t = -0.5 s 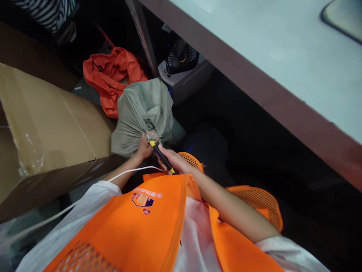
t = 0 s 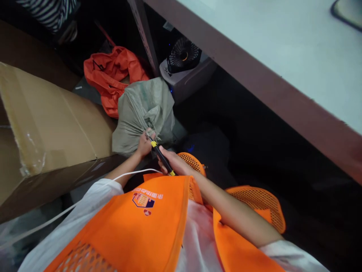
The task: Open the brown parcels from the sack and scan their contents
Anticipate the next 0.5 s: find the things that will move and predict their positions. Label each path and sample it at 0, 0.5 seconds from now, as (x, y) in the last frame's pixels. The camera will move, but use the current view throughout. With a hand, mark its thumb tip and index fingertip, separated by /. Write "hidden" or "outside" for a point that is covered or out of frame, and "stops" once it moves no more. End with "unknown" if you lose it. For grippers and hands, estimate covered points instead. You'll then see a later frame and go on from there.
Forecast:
black and yellow utility knife: (163, 158) (171, 143)
right hand: (157, 143)/(160, 162) (167, 129)/(167, 143)

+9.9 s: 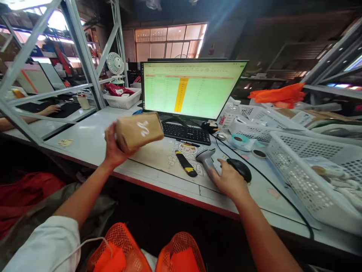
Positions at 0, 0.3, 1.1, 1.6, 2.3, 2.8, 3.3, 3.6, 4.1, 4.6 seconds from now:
black and yellow utility knife: (186, 164) (186, 164) (186, 164) (186, 164) (186, 164) (186, 164) (186, 164) (186, 164) (186, 164) (188, 155)
brown cardboard parcel: (139, 131) (149, 155) (128, 142) (128, 142) (149, 157) (148, 155) (148, 155) (149, 156) (144, 152) hidden
grey barcode scanner: (208, 161) (207, 159) hidden hidden (117, 116) (191, 138) (206, 152) stops
left hand: (135, 147)/(114, 125) (144, 171)/(149, 162) unknown

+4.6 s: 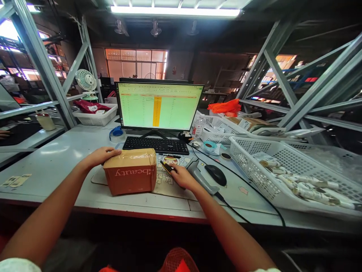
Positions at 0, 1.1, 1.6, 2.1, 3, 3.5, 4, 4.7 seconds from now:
black and yellow utility knife: (171, 170) (177, 189) (140, 159) (146, 171) (169, 159) (171, 176) (164, 176) (145, 159)
brown cardboard parcel: hidden (131, 170) (116, 164) (116, 160) (126, 168) (117, 170) (119, 171) (123, 170)
right hand: (171, 172)/(166, 167) (167, 176)/(162, 166) (144, 163)/(135, 146) (152, 174)/(142, 158) (179, 162)/(164, 158) (168, 171)/(170, 162) (165, 180)/(167, 159) (149, 165)/(145, 148)

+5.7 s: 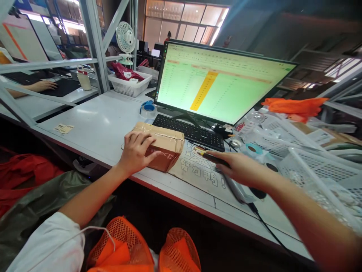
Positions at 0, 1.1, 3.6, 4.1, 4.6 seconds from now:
black and yellow utility knife: (210, 156) (199, 174) stops
grey barcode scanner: (239, 189) (239, 189) (239, 189) (239, 189) (243, 182)
right hand: (213, 163)/(203, 152) (167, 119)/(170, 127) unknown

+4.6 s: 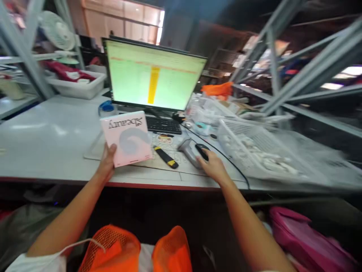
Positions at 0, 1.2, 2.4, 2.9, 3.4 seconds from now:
white beauty product box: (127, 139) (133, 150) hidden hidden hidden
left hand: (113, 143)/(116, 138) (114, 158)/(124, 151) unknown

